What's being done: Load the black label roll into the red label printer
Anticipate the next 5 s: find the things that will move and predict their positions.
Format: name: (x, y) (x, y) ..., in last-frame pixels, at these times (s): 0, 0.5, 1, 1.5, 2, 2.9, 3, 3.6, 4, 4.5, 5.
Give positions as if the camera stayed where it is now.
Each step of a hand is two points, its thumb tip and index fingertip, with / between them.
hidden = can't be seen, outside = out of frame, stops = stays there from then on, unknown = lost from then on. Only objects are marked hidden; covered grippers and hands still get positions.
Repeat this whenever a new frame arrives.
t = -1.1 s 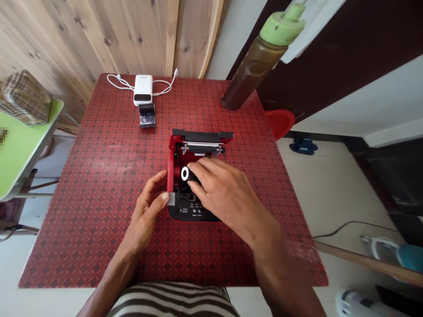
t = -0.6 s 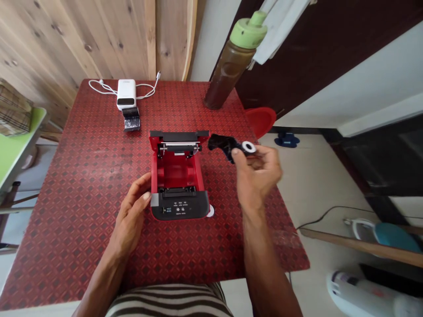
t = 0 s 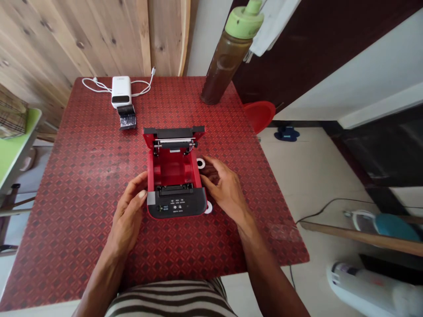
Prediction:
black label roll with white core: (208, 208) (207, 208) (247, 210) (166, 181) (166, 177) (165, 177) (163, 177) (167, 175) (171, 177) hidden hidden
left hand: (146, 188)/(150, 172) (147, 187)/(150, 173) (147, 188)/(150, 174) (147, 190)/(150, 176) (147, 189)/(150, 176) (147, 190)/(151, 176) (147, 190)/(150, 177) (139, 179)/(146, 168) (134, 129)/(151, 135) (157, 178)/(150, 159) (157, 179)/(153, 158)
right hand: (199, 175)/(198, 160) (202, 215)/(205, 202) (237, 219)/(233, 202) (178, 181)/(167, 181) (180, 179)/(169, 184) (175, 176)/(169, 184) (173, 182)/(170, 192) (171, 188)/(173, 202) (186, 198)/(174, 198) (184, 199)/(178, 198) (180, 198)/(174, 191)

